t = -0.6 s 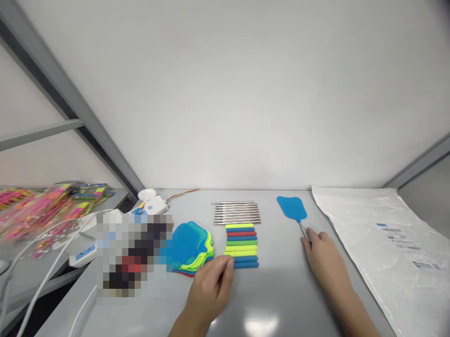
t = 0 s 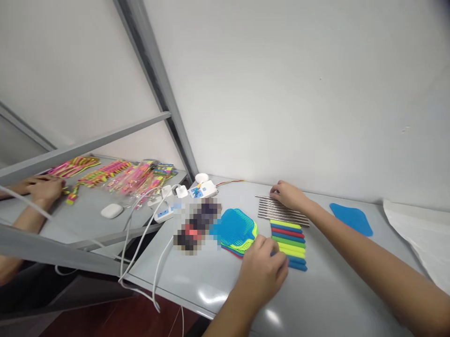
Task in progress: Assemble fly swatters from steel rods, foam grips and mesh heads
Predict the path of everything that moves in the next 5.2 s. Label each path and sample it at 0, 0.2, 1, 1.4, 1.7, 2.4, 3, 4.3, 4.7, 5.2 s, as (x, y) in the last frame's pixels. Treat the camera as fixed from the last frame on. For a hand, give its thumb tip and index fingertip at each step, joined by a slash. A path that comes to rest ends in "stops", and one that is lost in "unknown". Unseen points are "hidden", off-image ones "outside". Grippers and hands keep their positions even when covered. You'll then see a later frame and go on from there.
telescopic steel rod: (281, 198) (276, 197) (336, 245) (402, 286) (438, 298) (416, 305) (348, 286) (321, 267) (333, 266) (358, 279)
blue foam grip: (297, 267) (292, 266) (309, 285) (326, 305) (365, 318) (326, 299) hidden (316, 284) (315, 299) (315, 327)
left hand: (284, 260)/(284, 264) (284, 260)/(282, 261) (289, 278)/(282, 281) (283, 290)/(285, 285) (321, 290)/(317, 286) (314, 282)/(322, 282) (311, 280)/(321, 283) (307, 277)/(314, 257) (314, 280)/(322, 278) (253, 243)/(289, 258)
right hand: (273, 193)/(273, 196) (268, 196)/(269, 197) (330, 247)/(329, 246) (409, 278)/(391, 300) outside/(422, 311) outside (365, 269)/(358, 307) (305, 253)/(309, 279) (323, 251)/(330, 284) (354, 258)/(364, 296)

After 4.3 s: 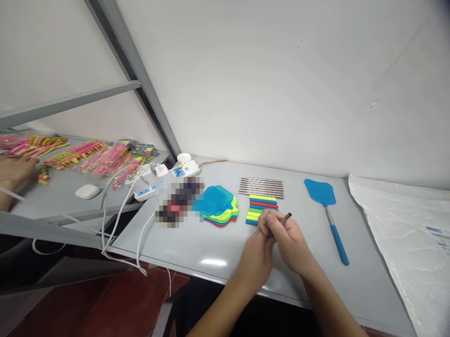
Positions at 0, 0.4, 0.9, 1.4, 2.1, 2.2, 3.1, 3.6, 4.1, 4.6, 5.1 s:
telescopic steel rod: (279, 225) (289, 223) (305, 230) (304, 226) (385, 252) (390, 252) (351, 245) (331, 219) (322, 194) (324, 197) (340, 194)
blue foam grip: (269, 235) (265, 239) (259, 246) (265, 240) (316, 231) (320, 233) (313, 240) (310, 232) (307, 214) stops
blue foam grip: (252, 223) (252, 223) (252, 223) (252, 223) (260, 230) (261, 231) (267, 214) (262, 214) (255, 215) stops
left hand: (272, 237)/(279, 221) (276, 238)/(284, 237) (225, 212)/(255, 221) (234, 213)/(260, 221) (280, 245)/(271, 245) (267, 247)/(261, 242) (260, 217)/(261, 219) (273, 218)/(272, 221) (294, 224)/(288, 220) (292, 226)/(286, 220) (296, 223)/(288, 218)
right hand: (267, 215)/(269, 235) (282, 213)/(285, 237) (304, 214)/(307, 242) (302, 214)/(305, 238) (372, 231)/(370, 256) (377, 232)/(375, 257) (337, 227)/(340, 253) (318, 207)/(321, 229) (312, 184)/(318, 202) (313, 190)/(319, 205) (342, 179)/(344, 197)

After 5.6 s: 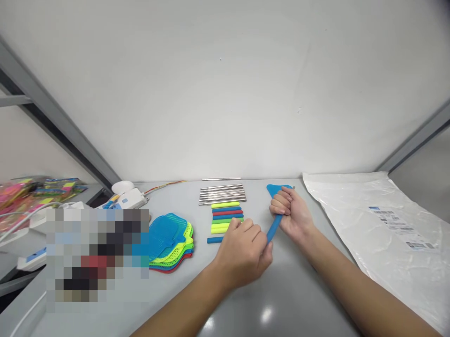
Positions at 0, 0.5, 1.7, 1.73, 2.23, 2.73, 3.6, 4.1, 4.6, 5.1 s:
telescopic steel rod: (285, 203) (286, 204) (236, 237) (237, 238) (237, 243) (229, 245) (223, 280) (157, 310) (114, 301) (132, 310)
blue foam grip: (273, 229) (268, 226) (224, 222) (225, 223) (225, 226) (209, 220) (192, 275) outside outside outside
left hand: (270, 243)/(261, 251) (264, 241)/(254, 251) (205, 198)/(219, 211) (205, 198)/(219, 212) (207, 203)/(223, 218) (194, 195)/(201, 219) (142, 282)/(165, 278) outside outside (130, 335)/outside
right hand: (283, 188)/(294, 201) (287, 184)/(295, 199) (234, 238)/(238, 254) (233, 238)/(238, 255) (231, 242)/(236, 254) (229, 246)/(242, 264) (238, 278)/(248, 285) unknown

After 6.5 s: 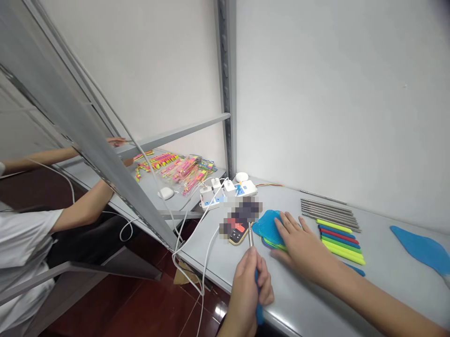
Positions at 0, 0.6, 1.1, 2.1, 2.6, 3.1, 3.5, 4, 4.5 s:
telescopic steel rod: (251, 240) (309, 216) (391, 244) (401, 267) (400, 266) (396, 258) (387, 249) (361, 234) (377, 242)
blue foam grip: (258, 295) (312, 277) (374, 302) hidden hidden hidden hidden (378, 263) (405, 270)
blue mesh swatter head: (273, 227) (338, 208) (446, 211) outside (429, 227) (424, 225) (398, 209) (342, 181) (328, 185)
left hand: (253, 245)/(261, 269) (314, 221)/(316, 254) (411, 253)/(410, 255) (407, 272)/(412, 275) (410, 270)/(408, 289) (412, 265)/(404, 276) (393, 253)/(399, 276) (360, 224)/(386, 235) (371, 213)/(378, 224)
right hand: (273, 248)/(274, 221) (361, 220)/(351, 212) (448, 235)/(446, 241) (446, 245)/(440, 254) (431, 247)/(440, 269) (420, 243)/(441, 270) (429, 241)/(414, 253) (373, 265)/(367, 258) (381, 265)/(378, 270)

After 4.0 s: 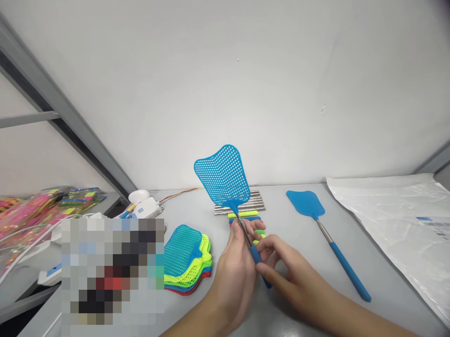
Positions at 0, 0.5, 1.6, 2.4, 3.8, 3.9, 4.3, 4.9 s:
telescopic steel rod: (245, 233) (254, 238) (194, 198) (122, 175) (128, 181) (135, 187) (141, 192) (138, 189)
blue foam grip: (259, 263) (276, 262) (282, 253) (285, 262) (293, 251) (293, 250) (285, 247) (285, 251)
blue mesh swatter head: (223, 177) (205, 188) (35, 112) outside hidden hidden hidden hidden
left hand: (239, 223)/(261, 225) (236, 211)/(246, 220) (221, 209)/(241, 224) (155, 189)/(187, 200) (233, 218)/(253, 228) (217, 212)/(240, 226) (159, 194)/(194, 216) (211, 208)/(241, 208)
right hand: (260, 264)/(257, 257) (265, 262)/(266, 266) (269, 252)/(273, 263) (273, 262)/(274, 272) (274, 255)/(282, 264) (275, 252)/(285, 260) (271, 252)/(275, 259) (270, 253)/(280, 263)

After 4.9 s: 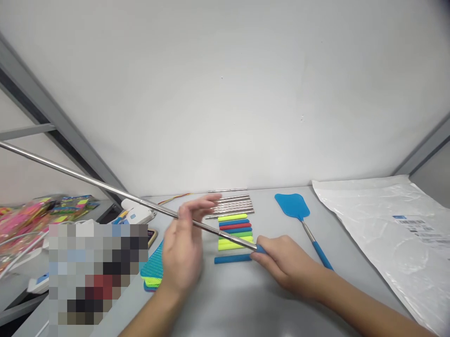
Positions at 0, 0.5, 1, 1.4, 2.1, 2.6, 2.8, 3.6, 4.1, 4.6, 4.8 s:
telescopic steel rod: (127, 196) (128, 193) (161, 204) (157, 213) (214, 231) (244, 248) (244, 237) (317, 230) (312, 227) stops
blue foam grip: (262, 249) (264, 249) (260, 252) (266, 248) (267, 249) (265, 258) (264, 249) (329, 251) (322, 245) (332, 258) (332, 258)
blue mesh swatter head: hidden hidden (21, 135) (23, 155) (116, 195) (187, 222) (189, 203) (303, 208) (296, 203) stops
left hand: (193, 211)/(221, 211) (187, 209)/(216, 204) (220, 222)/(244, 235) (160, 211)/(198, 203) (171, 212)/(203, 204) (214, 225)/(238, 232) (245, 245)/(252, 229) (266, 270)/(274, 275) (267, 267)/(272, 272) (267, 267)/(274, 273) (265, 265)/(272, 269)
right hand: (251, 253)/(262, 262) (253, 251)/(264, 260) (251, 253)/(260, 265) (253, 252)/(267, 261) (254, 249)/(267, 259) (248, 257)/(257, 269) (253, 248)/(254, 257) (322, 238)/(324, 243) (316, 241)/(316, 234) (344, 268)/(339, 261) (336, 270)/(335, 248)

